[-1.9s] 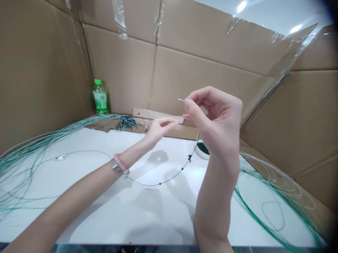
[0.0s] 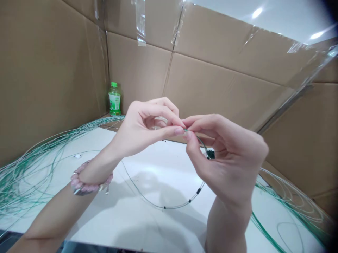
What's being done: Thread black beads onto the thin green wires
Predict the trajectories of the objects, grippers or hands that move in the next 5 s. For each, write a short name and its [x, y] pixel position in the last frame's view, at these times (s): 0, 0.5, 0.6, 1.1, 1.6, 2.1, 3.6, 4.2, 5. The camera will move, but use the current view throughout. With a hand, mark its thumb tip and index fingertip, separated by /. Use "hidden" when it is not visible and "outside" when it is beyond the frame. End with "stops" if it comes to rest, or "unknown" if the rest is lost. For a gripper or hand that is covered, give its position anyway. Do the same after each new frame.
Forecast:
pair of thin green and white wires strung with beads: [164, 207] [160, 203] [158, 205] [157, 203] [157, 202] [159, 205] [196, 204] [160, 212] [159, 212]
small black bead: [185, 131] [183, 119] [183, 121] [185, 124] [179, 118] [182, 142] hidden hidden hidden
small black bead: hidden hidden hidden hidden hidden hidden hidden [181, 119] [185, 127]
left hand: [185, 133]/[186, 131] [183, 121]/[188, 120] [184, 120]/[188, 121] [181, 123]/[187, 124] [179, 120]/[179, 122] [175, 116]/[173, 121] unknown
right hand: [189, 140]/[186, 140] [189, 131]/[188, 123] [189, 130]/[188, 124] [188, 134]/[183, 131] [185, 126]/[180, 125] [184, 142]/[182, 141] [225, 124]/[227, 128] [186, 126]/[187, 127] [185, 136]/[187, 135]

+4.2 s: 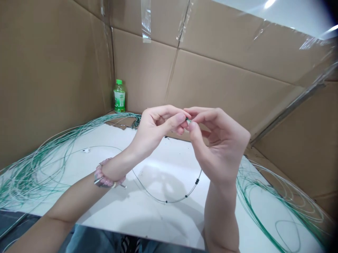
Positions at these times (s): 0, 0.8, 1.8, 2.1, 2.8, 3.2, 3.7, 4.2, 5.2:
small black bead: [186, 119] [190, 126] [187, 124] [187, 124] [187, 122] [183, 124] [186, 122] [189, 126] hidden
left hand: [186, 116]/[191, 120] [190, 125]/[192, 127] [187, 122]/[191, 125] [187, 120]/[192, 122] [186, 123]/[186, 125] [181, 125]/[180, 129] [188, 123]/[190, 122] [189, 127]/[191, 124] [190, 132]/[195, 130]
right hand: [190, 125]/[192, 127] [190, 135]/[192, 134] [190, 130]/[188, 130] [189, 128]/[189, 129] [190, 127]/[189, 128] [186, 129]/[183, 130] [194, 131]/[193, 132] [193, 136]/[194, 137] [193, 137]/[190, 139]

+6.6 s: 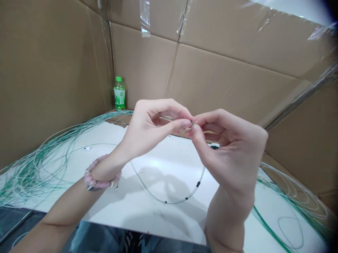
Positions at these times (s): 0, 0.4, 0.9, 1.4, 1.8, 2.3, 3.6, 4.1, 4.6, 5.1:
pair of thin green and white wires strung with beads: [166, 202] [173, 203] [172, 212] [165, 213] [164, 207] [163, 207] [190, 209] [182, 209] [173, 196] [163, 190]
small black bead: hidden [198, 123] [199, 116] [198, 118] [198, 120] [197, 120] hidden hidden hidden hidden
left hand: [191, 125]/[194, 124] [198, 125]/[199, 124] [201, 118]/[202, 119] [200, 118]/[198, 120] [202, 122]/[198, 121] [197, 121]/[195, 120] [213, 132]/[209, 136] unknown
right hand: [195, 131]/[192, 131] [199, 133]/[200, 133] [200, 132]/[207, 127] [202, 127]/[206, 125] [200, 131]/[202, 133] [202, 127]/[201, 129] [222, 124]/[228, 129] [225, 122]/[229, 125] [220, 124]/[225, 126] [197, 130]/[199, 125]

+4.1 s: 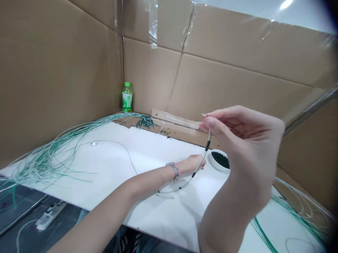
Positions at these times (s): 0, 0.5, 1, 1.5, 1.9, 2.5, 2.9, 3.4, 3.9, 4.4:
pair of thin green and white wires strung with beads: [159, 192] [156, 183] [143, 172] [140, 169] [139, 168] [144, 169] [146, 171] [137, 171] [129, 176] [126, 179]
small black bead: hidden hidden [173, 110] [176, 113] [177, 113] [179, 114] [178, 118] [172, 112] stops
right hand: [206, 119]/[207, 121] [205, 122]/[207, 122] [182, 125]/[180, 119] [179, 128]/[175, 119] [181, 125]/[173, 114] [183, 124]/[175, 117] [180, 125]/[175, 122] [176, 121]/[174, 116] [179, 122]/[171, 113] [181, 123]/[172, 122]

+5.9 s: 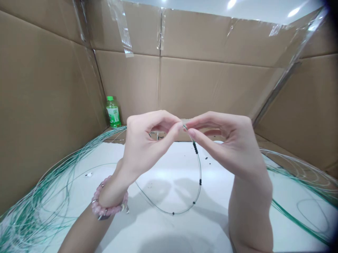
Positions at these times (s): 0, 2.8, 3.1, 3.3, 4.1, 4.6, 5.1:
pair of thin green and white wires strung with beads: [173, 213] [203, 221] [199, 220] [195, 219] [188, 226] [186, 224] [181, 229]
small black bead: hidden hidden [211, 139] [197, 123] [199, 125] [199, 125] [196, 124]
right hand: [190, 133]/[187, 132] [226, 129]/[231, 134] [234, 124]/[237, 131] [225, 126]/[226, 129] [204, 136]/[207, 137] [205, 134]/[203, 133] [200, 131]/[201, 134]

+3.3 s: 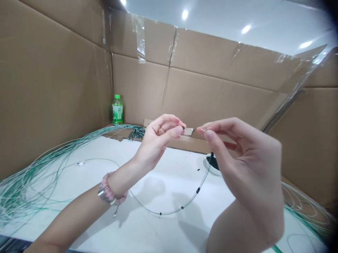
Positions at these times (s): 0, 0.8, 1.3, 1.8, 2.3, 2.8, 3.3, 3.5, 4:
pair of thin green and white wires strung with beads: [161, 214] [150, 217] [149, 215] [144, 219] [142, 217] [136, 218] [139, 210] [141, 207] [144, 206]
small black bead: [184, 129] [182, 129] [182, 129] [180, 128] [175, 123] stops
left hand: [184, 129]/[177, 123] [182, 129]/[175, 127] [181, 131]/[174, 126] [180, 129]/[183, 128] [175, 125]/[176, 126] [174, 122]/[175, 123] [174, 123]/[176, 123] [176, 126]/[178, 127] [173, 124]/[177, 127]
right hand: [206, 134]/[206, 137] [186, 141]/[186, 141] [187, 138]/[184, 137] [183, 136]/[182, 138] [180, 132]/[179, 130] [180, 135]/[176, 134] [181, 132]/[174, 133] [184, 132]/[176, 134] [178, 129]/[179, 123]

